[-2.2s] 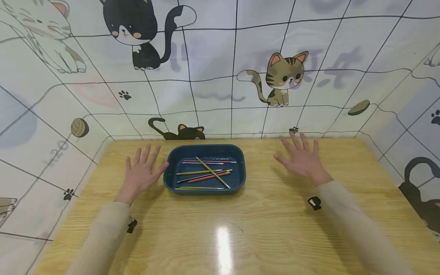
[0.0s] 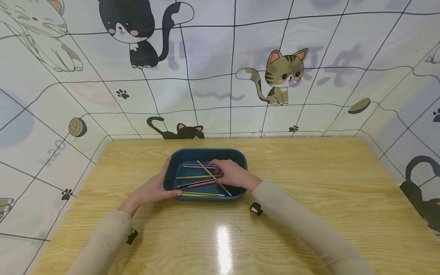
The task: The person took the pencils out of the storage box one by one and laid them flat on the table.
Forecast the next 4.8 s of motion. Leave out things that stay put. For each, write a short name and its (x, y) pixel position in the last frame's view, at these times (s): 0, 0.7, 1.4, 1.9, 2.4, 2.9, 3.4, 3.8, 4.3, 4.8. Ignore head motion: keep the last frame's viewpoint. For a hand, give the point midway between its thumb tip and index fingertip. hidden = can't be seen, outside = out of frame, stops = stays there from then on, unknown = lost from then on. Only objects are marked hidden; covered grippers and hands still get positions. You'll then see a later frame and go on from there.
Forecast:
tan wooden pencil: (214, 178) (210, 174) (217, 167) (232, 166) (253, 164) (266, 163) (275, 157) (274, 157) (279, 157) (282, 157)
right hand: (214, 174) (213, 173) (221, 169) (238, 167) (258, 165) (270, 163) (277, 157) (277, 157) (282, 157) (287, 157)

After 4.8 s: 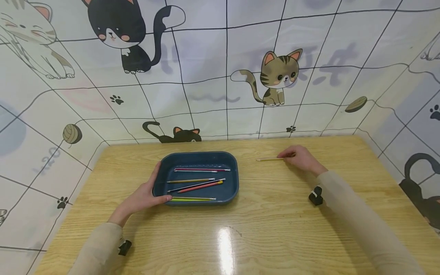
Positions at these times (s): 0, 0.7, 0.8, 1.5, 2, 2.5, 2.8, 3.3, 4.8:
right hand: (285, 157) (285, 155) (286, 153) (265, 155) (246, 160) (229, 163) (221, 167) (212, 173) (201, 179)

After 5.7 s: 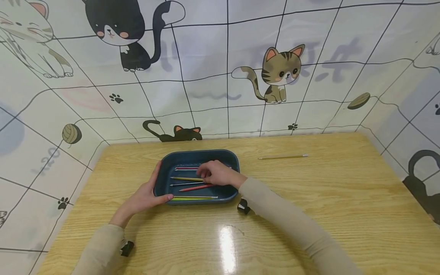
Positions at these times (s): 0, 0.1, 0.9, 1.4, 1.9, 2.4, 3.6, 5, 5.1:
yellow pencil: (195, 180) (194, 179) (196, 166) (214, 164) (236, 165) (256, 165) (284, 163) stops
right hand: (202, 178) (202, 178) (207, 169) (227, 168) (247, 169) (266, 168) (294, 162) stops

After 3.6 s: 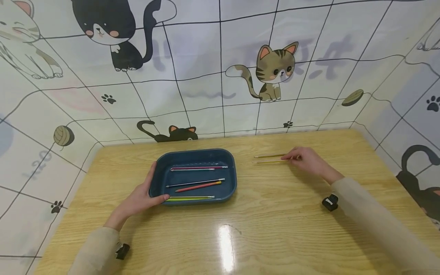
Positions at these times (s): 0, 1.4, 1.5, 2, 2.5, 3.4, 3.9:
right hand: (289, 160) (289, 158) (290, 157) (293, 151) (284, 152) (257, 161) (238, 161)

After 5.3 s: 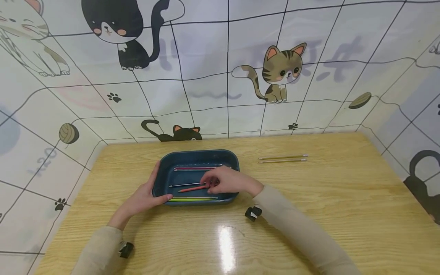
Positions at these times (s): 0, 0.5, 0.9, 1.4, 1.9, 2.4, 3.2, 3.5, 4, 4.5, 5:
neon yellow-green pencil: (193, 199) (193, 199) (195, 199) (196, 189) (196, 178) (195, 174) (210, 169) (219, 168) (235, 169) (249, 170) (264, 168)
right hand: (207, 190) (206, 195) (206, 197) (205, 191) (205, 179) (205, 174) (222, 170) (231, 169) (248, 169) (260, 171) (276, 169)

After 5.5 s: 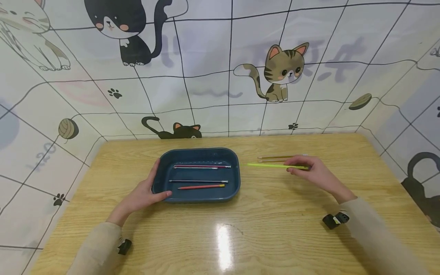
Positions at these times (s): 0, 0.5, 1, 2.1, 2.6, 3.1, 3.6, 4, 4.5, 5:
right hand: (290, 167) (297, 167) (297, 165) (295, 165) (296, 166) (296, 165) (297, 165) (296, 164) (295, 163) (279, 164)

